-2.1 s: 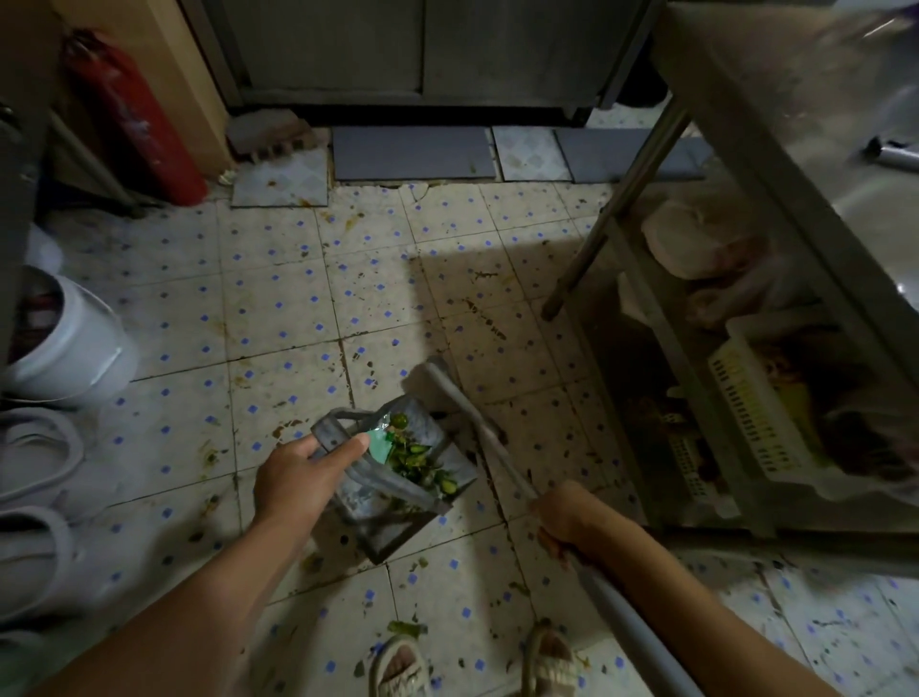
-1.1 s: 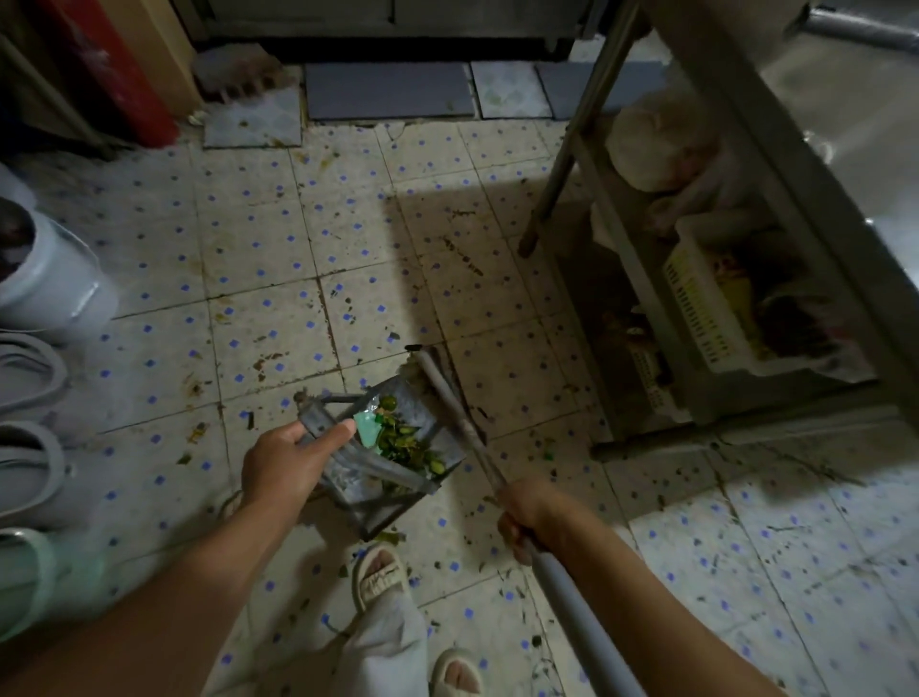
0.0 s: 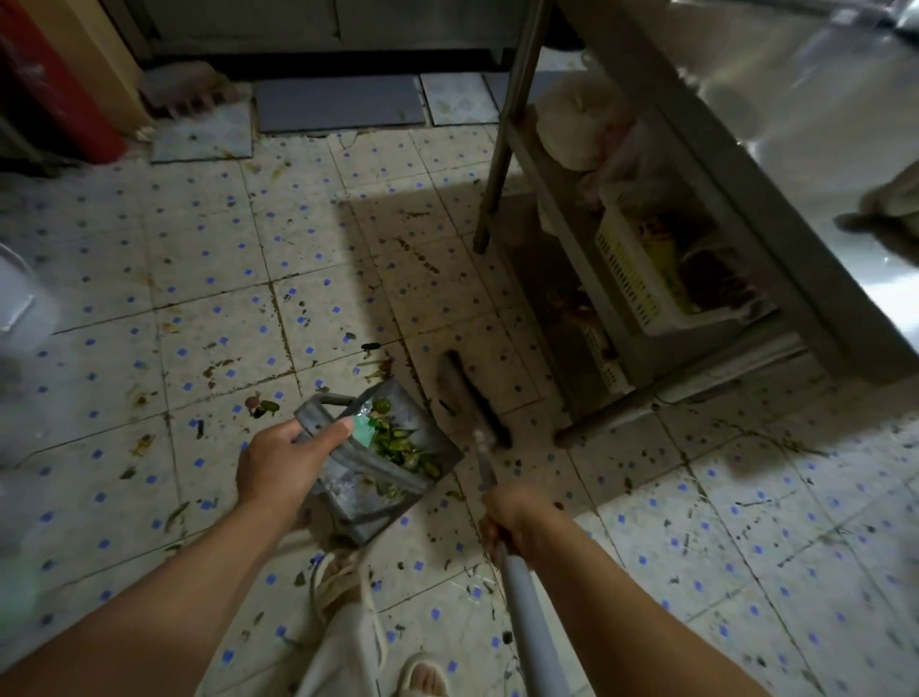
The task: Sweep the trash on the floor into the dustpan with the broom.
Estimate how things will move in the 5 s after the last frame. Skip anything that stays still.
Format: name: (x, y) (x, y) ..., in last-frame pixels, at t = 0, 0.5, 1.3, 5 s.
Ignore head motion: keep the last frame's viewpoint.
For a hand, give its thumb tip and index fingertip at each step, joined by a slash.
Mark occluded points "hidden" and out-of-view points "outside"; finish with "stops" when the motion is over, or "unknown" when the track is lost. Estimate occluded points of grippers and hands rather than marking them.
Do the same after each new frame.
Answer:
gray long-handled dustpan: (382, 460) (375, 509) (368, 527) (160, 447)
gray broom: (487, 474) (550, 491) (515, 579) (317, 369)
left hand: (349, 417)/(327, 456) (326, 460)/(285, 509) (342, 487)/(304, 512) (103, 450)/(105, 467)
right hand: (487, 506)/(491, 506) (550, 518)/(545, 528) (523, 615)/(521, 642) (334, 406)/(322, 412)

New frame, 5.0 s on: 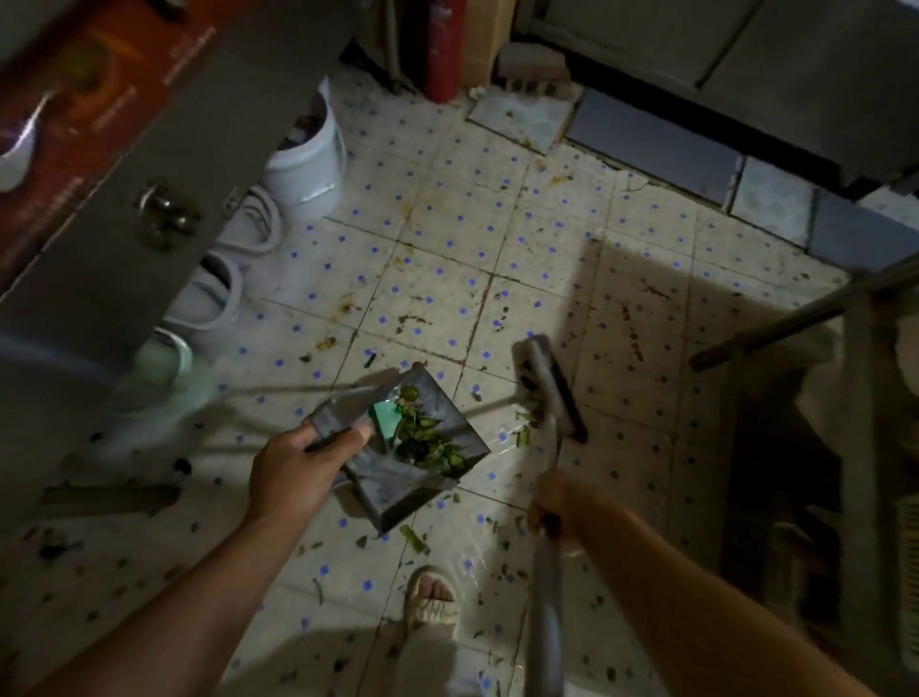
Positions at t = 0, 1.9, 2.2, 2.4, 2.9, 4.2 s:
gray long-handled dustpan: (404, 448) outside outside outside outside outside
gray broom: (550, 457) hidden outside outside outside outside
left hand: (369, 426)/(357, 433) outside outside outside outside outside

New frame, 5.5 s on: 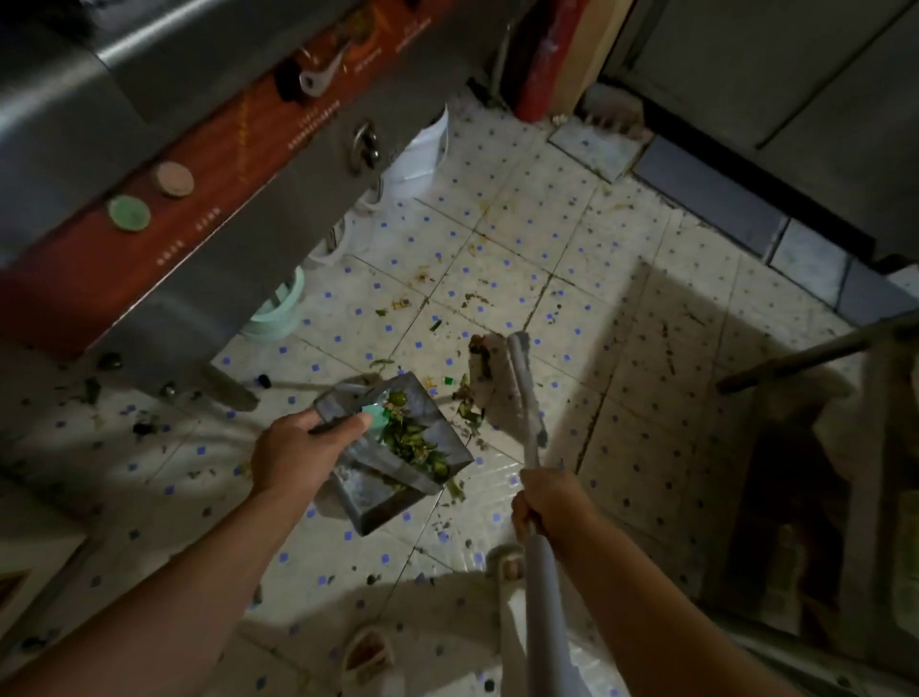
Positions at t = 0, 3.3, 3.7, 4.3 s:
gray long-handled dustpan: (393, 451) (404, 383) (399, 509) (432, 500)
gray broom: (531, 453) (470, 344) (492, 458) (541, 400)
left hand: (369, 411)/(352, 424) (369, 358)/(372, 388) (349, 475)/(347, 506) (391, 486)/(392, 523)
right hand: (520, 482)/(522, 493) (498, 375)/(495, 377) (524, 477)/(524, 476) (557, 428)/(557, 434)

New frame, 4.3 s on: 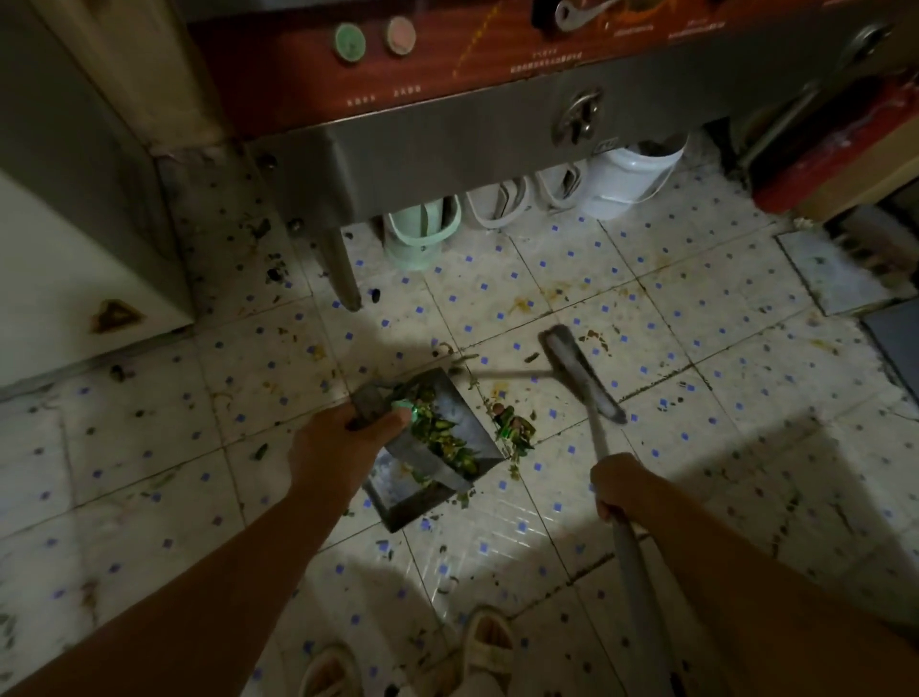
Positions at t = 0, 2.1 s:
gray long-handled dustpan: (428, 448) (333, 632)
gray broom: (600, 443) (544, 628)
left hand: (402, 408)/(380, 440) (302, 580)/(277, 607)
right hand: (599, 480)/(595, 489) (538, 666)/(533, 683)

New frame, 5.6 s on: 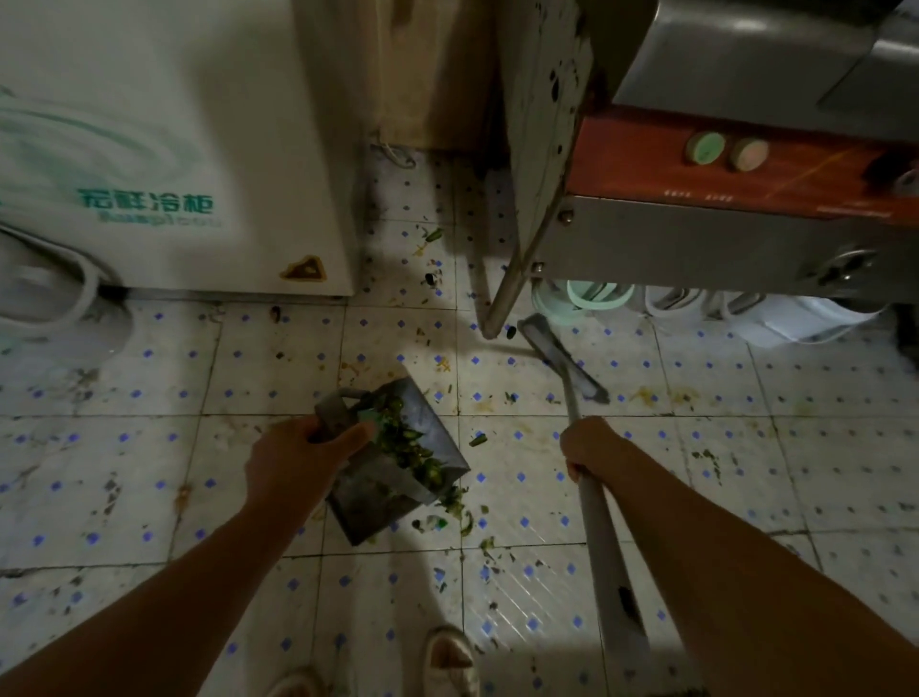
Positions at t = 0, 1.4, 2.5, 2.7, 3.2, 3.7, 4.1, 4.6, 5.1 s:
gray long-handled dustpan: (391, 458) (417, 453) (335, 515) (340, 514) (314, 405) (282, 281) (307, 260) (334, 252) (309, 290)
gray broom: (574, 417) (586, 445) (450, 527) (482, 500) (444, 346) (418, 229) (421, 172) (431, 188) (415, 251)
left hand: (365, 417)/(347, 443) (385, 395)/(364, 421) (300, 451)/(278, 479) (296, 441)/(276, 473) (272, 338)/(252, 375) (261, 249)/(248, 271) (284, 228)/(276, 258) (313, 230)/(304, 254) (283, 256)/(276, 287)
right hand: (569, 446)/(567, 447) (596, 488)/(601, 481) (452, 557)/(454, 577) (486, 536)/(496, 552) (445, 379)/(449, 384) (417, 247)/(409, 258) (419, 185)/(418, 200) (413, 171)/(417, 188) (417, 286)/(423, 293)

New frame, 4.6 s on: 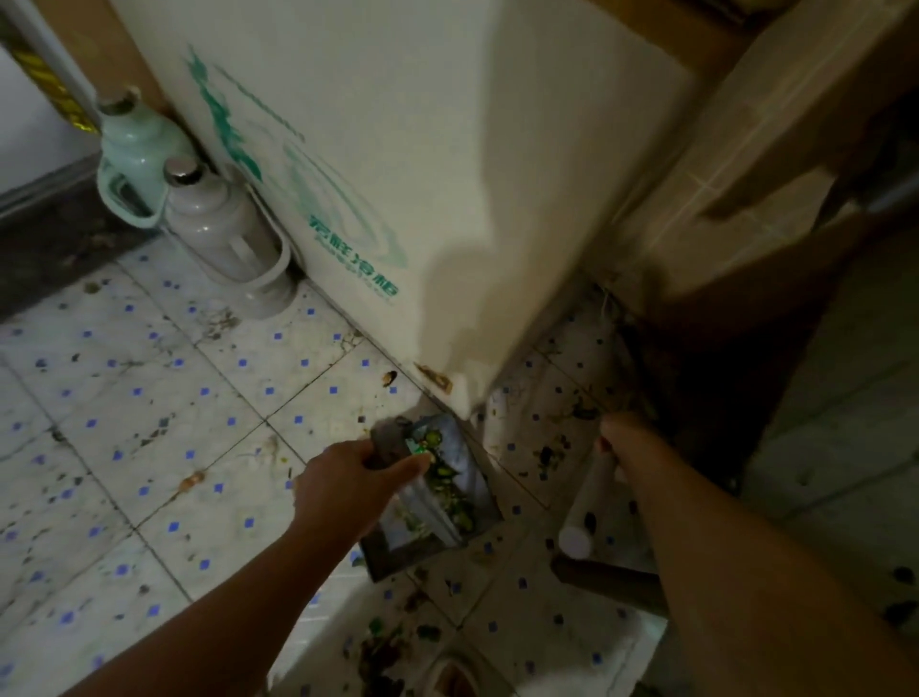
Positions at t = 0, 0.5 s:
gray long-handled dustpan: (428, 493) (357, 541)
gray broom: (605, 460) (518, 557)
left hand: (425, 457)/(402, 461) (359, 491)/(336, 495)
right hand: (597, 429)/(589, 441) (488, 598)/(484, 627)

